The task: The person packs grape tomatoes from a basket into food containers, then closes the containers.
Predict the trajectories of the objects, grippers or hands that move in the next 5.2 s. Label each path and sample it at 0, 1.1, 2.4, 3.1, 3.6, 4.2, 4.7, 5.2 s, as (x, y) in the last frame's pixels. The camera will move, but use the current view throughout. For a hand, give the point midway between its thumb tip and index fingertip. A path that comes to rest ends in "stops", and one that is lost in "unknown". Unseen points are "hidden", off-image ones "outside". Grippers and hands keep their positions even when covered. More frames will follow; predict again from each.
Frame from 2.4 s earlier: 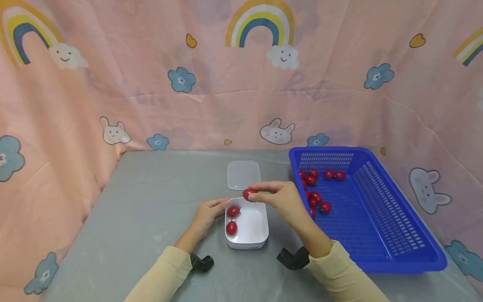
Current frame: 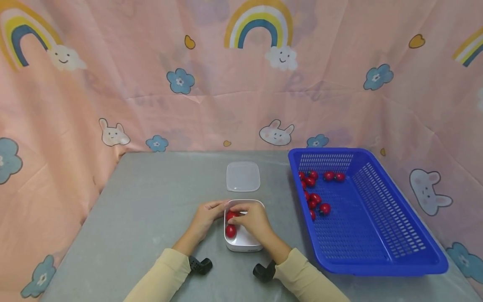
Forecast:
red grape tomato: (310, 182) (310, 182) (310, 182) (310, 182) (310, 182) (310, 182) (310, 180) (313, 170)
right hand: (237, 215) (240, 206) (315, 154) (319, 159) (323, 163) (316, 173) (314, 177) (317, 167)

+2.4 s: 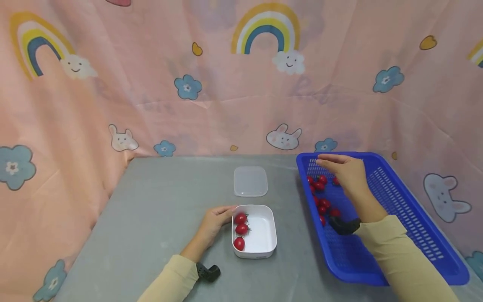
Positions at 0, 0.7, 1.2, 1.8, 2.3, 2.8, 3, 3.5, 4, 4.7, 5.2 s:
red grape tomato: (320, 186) (320, 186) (320, 186) (320, 186) (319, 184) (322, 175) (319, 169) (311, 166) (294, 171) (271, 190) (261, 199)
right hand: (324, 158) (328, 163) (332, 168) (324, 177) (323, 182) (326, 172) (325, 165) (317, 162) (300, 166) (278, 185) (268, 193)

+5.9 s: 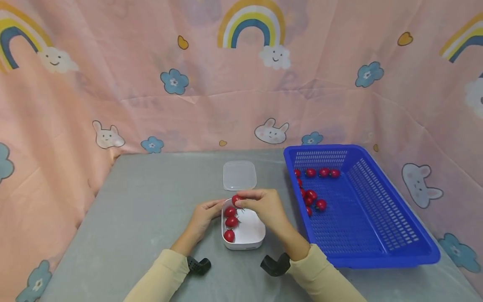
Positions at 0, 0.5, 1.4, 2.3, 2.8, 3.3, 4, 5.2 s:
red grape tomato: (238, 200) (239, 206) (242, 211) stops
right hand: (244, 198) (244, 203) (244, 211) (266, 175) (303, 154) (309, 157) (307, 161) (302, 170)

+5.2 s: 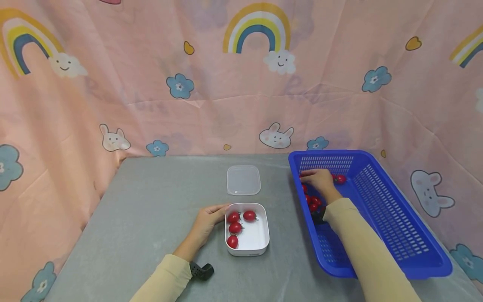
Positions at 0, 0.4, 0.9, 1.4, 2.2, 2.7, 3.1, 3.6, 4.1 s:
red grape tomato: (303, 178) (303, 177) (302, 166) (299, 158) (273, 175) (257, 194) (249, 208) (244, 213) (241, 215)
right hand: (307, 175) (307, 176) (309, 162) (308, 154) (281, 170) (266, 189) (258, 202) (250, 210) (246, 211)

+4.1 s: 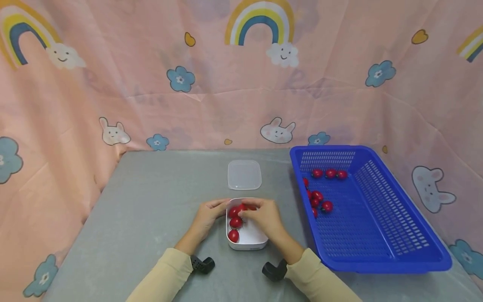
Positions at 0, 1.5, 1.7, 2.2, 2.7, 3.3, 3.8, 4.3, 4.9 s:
right hand: (248, 206) (253, 202) (255, 196) (277, 177) (308, 159) (315, 161) (316, 168) (314, 174) (310, 179)

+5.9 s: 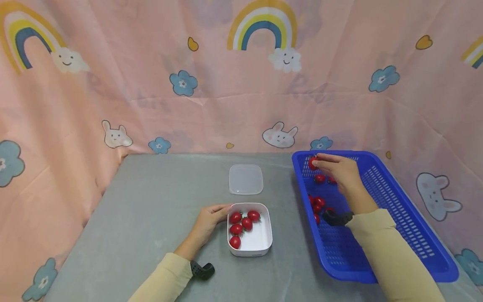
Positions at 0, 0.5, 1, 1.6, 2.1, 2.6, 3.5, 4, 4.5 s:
red grape tomato: (313, 164) (302, 166) (285, 179) (268, 189) (259, 198) (251, 206) (247, 213) stops
right hand: (320, 157) (309, 160) (293, 172) (277, 183) (268, 191) (257, 201) (251, 210) stops

